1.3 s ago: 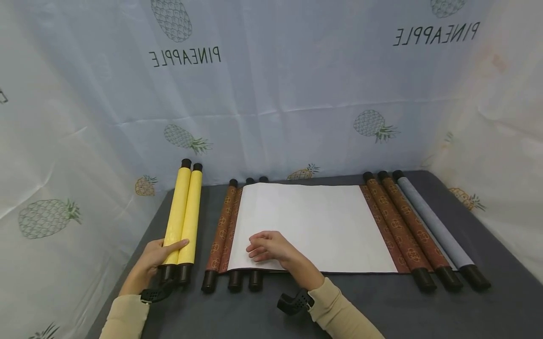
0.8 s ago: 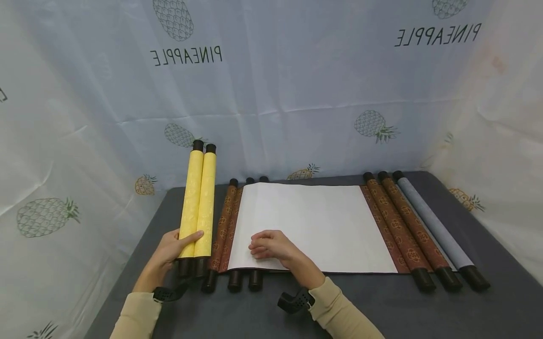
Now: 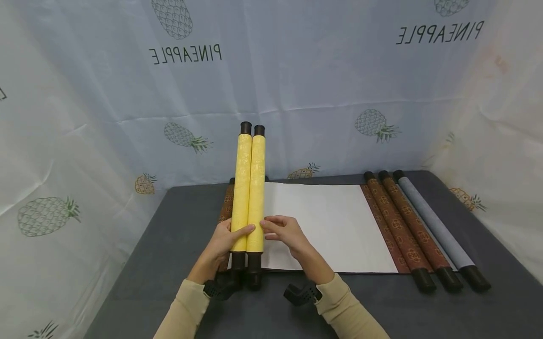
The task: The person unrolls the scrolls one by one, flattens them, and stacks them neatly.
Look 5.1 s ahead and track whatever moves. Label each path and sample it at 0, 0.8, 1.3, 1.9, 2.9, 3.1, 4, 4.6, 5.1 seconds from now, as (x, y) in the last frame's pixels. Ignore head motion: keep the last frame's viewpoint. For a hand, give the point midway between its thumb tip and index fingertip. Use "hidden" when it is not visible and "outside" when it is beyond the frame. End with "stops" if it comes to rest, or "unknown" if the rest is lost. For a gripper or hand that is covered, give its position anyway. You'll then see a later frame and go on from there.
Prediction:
yellow scroll with black end caps: (249, 194) (287, 176) (291, 175) (292, 173) (297, 177) (296, 177) (296, 177) (295, 180) (292, 180)
left hand: (250, 227) (294, 211) (297, 210) (292, 206) (291, 204) (291, 204) (285, 202) (282, 205) (277, 202)
right hand: (261, 223) (294, 203) (300, 201) (307, 193) (315, 199) stops

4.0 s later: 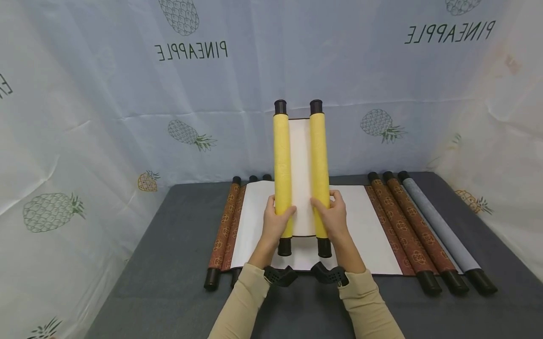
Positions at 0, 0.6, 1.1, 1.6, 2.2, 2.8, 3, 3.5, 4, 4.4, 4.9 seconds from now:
left hand: (290, 202) (286, 205) (281, 202) (286, 203) (281, 201) (279, 204) (278, 203) (274, 201) (278, 203) (273, 201) (269, 202)
right hand: (317, 197) (321, 196) (321, 196) (320, 197) (325, 200) (326, 198) (328, 197) (331, 197) (331, 199) (334, 200) (335, 200)

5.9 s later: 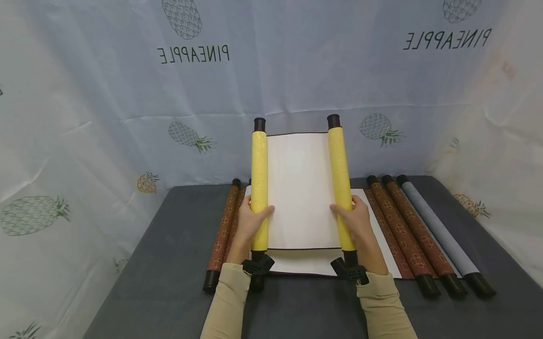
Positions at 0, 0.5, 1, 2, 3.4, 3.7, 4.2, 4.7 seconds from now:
left hand: (265, 201) (264, 203) (258, 200) (257, 204) (254, 200) (251, 201) (250, 204) (245, 203)
right hand: (339, 203) (342, 202) (345, 199) (351, 202) (356, 203) (358, 205) (359, 203) (362, 205)

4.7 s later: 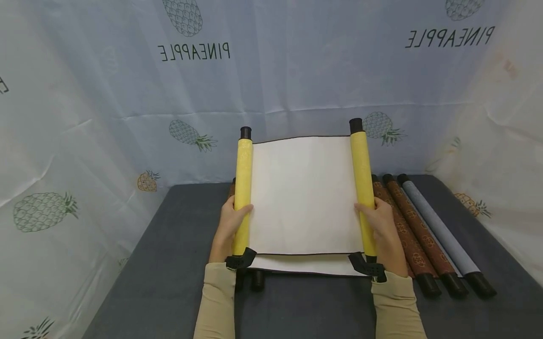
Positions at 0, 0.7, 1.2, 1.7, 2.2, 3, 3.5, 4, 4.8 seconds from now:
yellow scroll with black end caps: (304, 195) (302, 199) (303, 198) (302, 198) (305, 198) (306, 202) (306, 201) (308, 202) (314, 202)
left hand: (246, 202) (249, 203) (244, 203) (239, 200) (234, 196) (236, 202) stops
right hand: (364, 204) (361, 205) (368, 202) (372, 200) (381, 197) (378, 201) (385, 198) (392, 197) (397, 202)

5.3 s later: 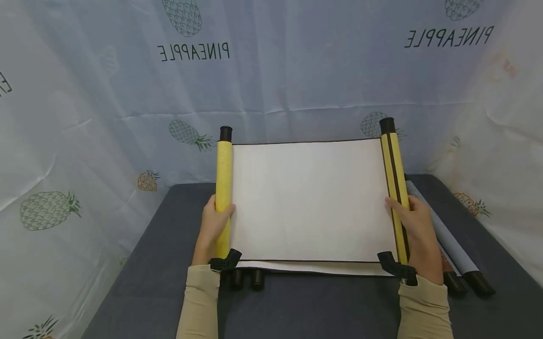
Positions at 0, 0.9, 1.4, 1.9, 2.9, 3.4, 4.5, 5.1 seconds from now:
yellow scroll with black end caps: (309, 201) (309, 204) (309, 205) (305, 206) (302, 204) stops
left hand: (226, 203) (220, 200) (223, 202) (218, 200) (210, 193) (205, 192) (200, 197) (193, 194)
right hand: (395, 199) (402, 201) (403, 205) (397, 202) (406, 201) (404, 198) (405, 198) (410, 199)

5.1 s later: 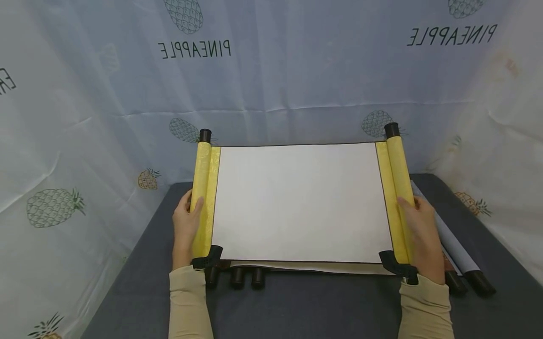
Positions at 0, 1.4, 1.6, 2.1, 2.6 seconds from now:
yellow scroll with black end caps: (299, 202) (294, 216) (294, 216) (289, 221) hidden
left hand: (194, 192) (202, 206) (204, 207) (202, 212) unknown
right hand: (412, 198) (391, 212) (389, 212) (384, 217) unknown

